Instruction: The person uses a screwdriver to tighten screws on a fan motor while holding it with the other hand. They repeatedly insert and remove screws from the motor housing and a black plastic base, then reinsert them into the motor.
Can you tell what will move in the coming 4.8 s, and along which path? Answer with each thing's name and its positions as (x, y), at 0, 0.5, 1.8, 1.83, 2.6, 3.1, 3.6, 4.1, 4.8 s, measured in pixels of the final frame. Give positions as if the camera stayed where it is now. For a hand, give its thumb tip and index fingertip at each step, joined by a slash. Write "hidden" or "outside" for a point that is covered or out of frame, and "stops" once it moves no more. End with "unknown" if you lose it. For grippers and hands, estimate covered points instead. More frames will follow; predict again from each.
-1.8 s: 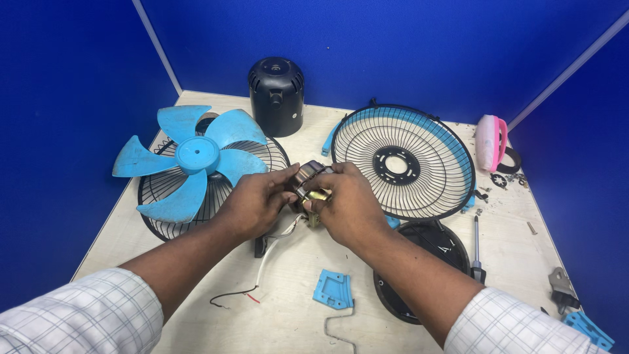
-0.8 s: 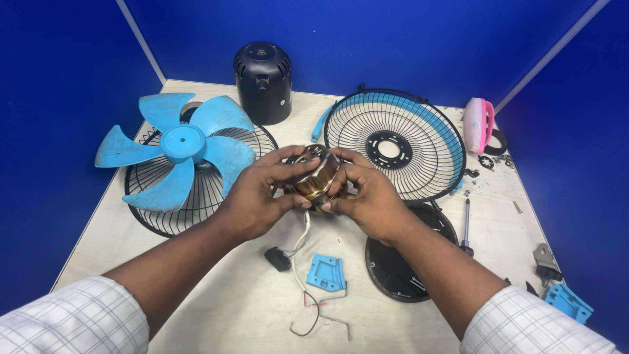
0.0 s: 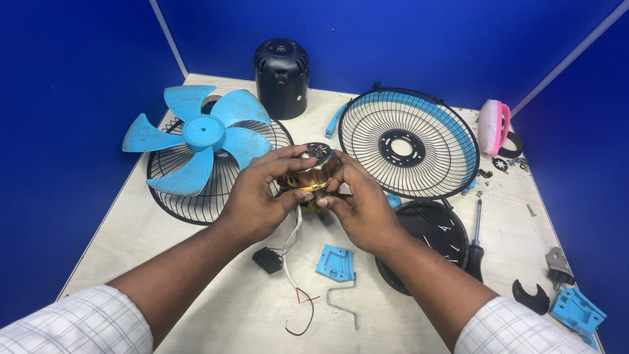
brass-colored fan motor with wires: (312, 172) (307, 182) (311, 174) (311, 174) (315, 182) (313, 180) (312, 179) (311, 184) (305, 185)
left hand: (308, 196)/(316, 162) (299, 194)/(301, 167) (296, 183)/(302, 156) (296, 183)/(302, 156) (301, 171)/(301, 153) (292, 177)/(289, 154) (286, 183)/(285, 158) (295, 196)/(281, 188) (292, 195)/(286, 183)
right hand: (321, 201)/(334, 190) (312, 201)/(322, 189) (307, 181)/(316, 162) (307, 181)/(316, 161) (355, 198)/(356, 197) (368, 262)/(362, 258) (374, 231)/(379, 219) (375, 235)/(374, 232) (310, 198)/(305, 193)

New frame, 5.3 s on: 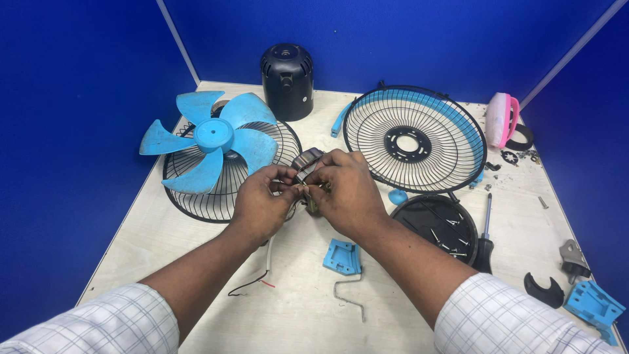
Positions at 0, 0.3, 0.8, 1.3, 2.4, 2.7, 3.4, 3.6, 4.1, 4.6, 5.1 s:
brass-colored fan motor with wires: (311, 177) (310, 177) (310, 176) (321, 177) stops
black-handled screwdriver: (486, 240) (486, 240) (486, 240) (486, 240) (480, 236) (483, 238) (419, 212) (390, 205) (350, 223) stops
left hand: (303, 190)/(297, 179) (301, 190)/(298, 179) (303, 191)/(293, 176) (377, 217)/(377, 211) (385, 260)/(375, 242) (383, 260)/(374, 245) (379, 240)/(380, 222) (373, 197)/(367, 197) (285, 168)/(283, 164) (292, 171)/(293, 167) (293, 171)/(295, 166)
right hand: (309, 192)/(312, 186) (309, 188)/(316, 174) (306, 183)/(314, 173) (394, 191)/(390, 185) (455, 265)/(485, 244) (470, 261)/(489, 240) (415, 237)/(433, 214) (389, 236)/(396, 211) (361, 253)/(366, 224) (363, 258)/(364, 227) (360, 255)/(362, 231)

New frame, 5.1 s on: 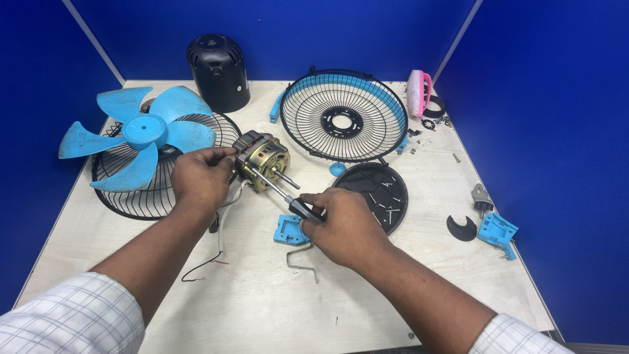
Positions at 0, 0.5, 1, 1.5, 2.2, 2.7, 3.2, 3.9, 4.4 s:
brass-colored fan motor with wires: (260, 159) (261, 159) (263, 158) (266, 158) (270, 153) stops
black-handled screwdriver: (291, 201) (291, 199) (292, 197) (292, 197) (288, 190) (290, 188) (289, 193) (278, 195) (284, 188)
left hand: (231, 160)/(233, 155) (233, 159)/(236, 154) (233, 157)/(237, 153) (234, 153)/(240, 152) (246, 155)/(246, 145) stops
right hand: (304, 229)/(304, 207) (303, 223)/(305, 202) (303, 217)/(304, 200) (308, 226)/(309, 201) (305, 204)/(303, 202) (313, 199)/(316, 205) (319, 204)/(317, 212) (301, 237)/(310, 210) (301, 234)/(306, 205)

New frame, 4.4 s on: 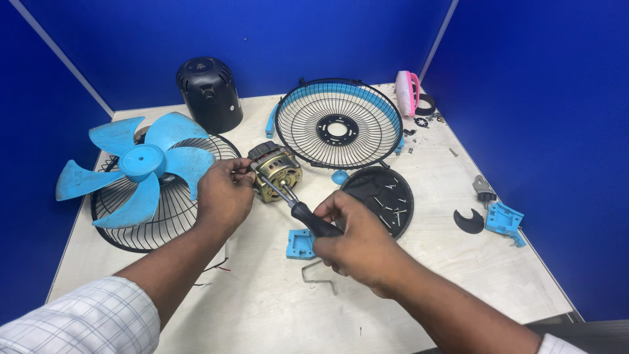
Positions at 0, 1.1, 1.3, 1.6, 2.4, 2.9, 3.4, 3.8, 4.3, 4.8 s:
brass-colored fan motor with wires: (274, 170) (273, 164) (273, 164) (273, 163) (273, 162) stops
black-handled screwdriver: (295, 206) (301, 195) (304, 194) (305, 197) (299, 195) (297, 196) (294, 198) (295, 197) (305, 194) (298, 192)
right hand: (314, 248)/(315, 218) (333, 197)/(331, 208) (329, 228)/(336, 204) (324, 213)/(327, 220) (319, 227)/(332, 210) (330, 198)/(325, 221) (325, 211)/(329, 219) (331, 204)/(319, 220) (334, 217)/(336, 217) (326, 205)/(317, 209)

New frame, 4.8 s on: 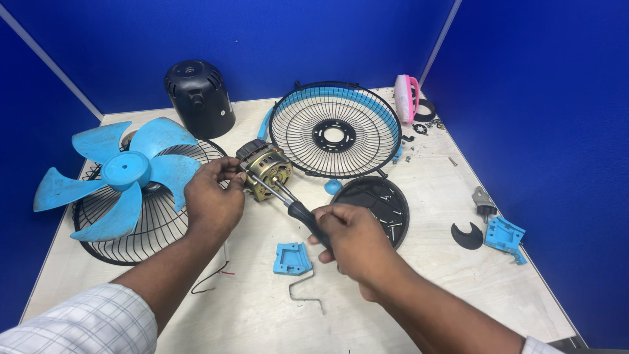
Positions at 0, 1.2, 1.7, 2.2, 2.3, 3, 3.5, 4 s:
black-handled screwdriver: (292, 206) (288, 202) (289, 200) (290, 200) (291, 199) (291, 199) (288, 197) (288, 191)
right hand: (320, 219)/(311, 223) (317, 209)/(318, 227) (319, 220)/(330, 203) (325, 208)/(325, 218) (310, 242)/(330, 214) (313, 235)/(329, 212) (320, 219)/(333, 224) (321, 216)/(339, 217)

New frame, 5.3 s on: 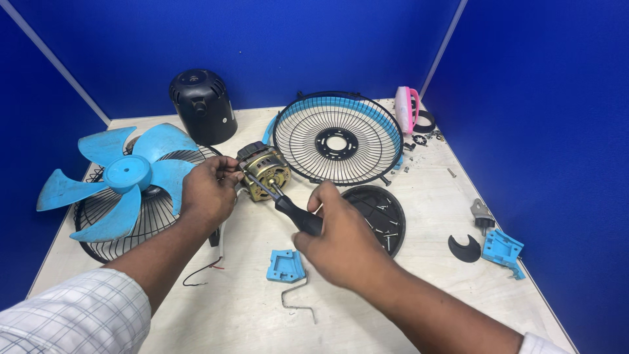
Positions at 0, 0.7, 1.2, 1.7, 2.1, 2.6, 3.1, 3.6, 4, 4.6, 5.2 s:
black-handled screwdriver: (279, 200) (286, 198) (290, 198) (288, 200) (284, 202) (286, 203) (287, 203) (286, 203) (293, 197) (287, 205) (287, 202)
right hand: (298, 234)/(316, 212) (304, 218)/(311, 204) (311, 223)/(321, 206) (311, 234)/(311, 205) (311, 223)/(317, 213) (322, 220)/(312, 228) (316, 226)/(318, 227) (322, 222)/(320, 228) (323, 226)/(338, 206) (325, 220)/(310, 237) (328, 202)/(322, 227)

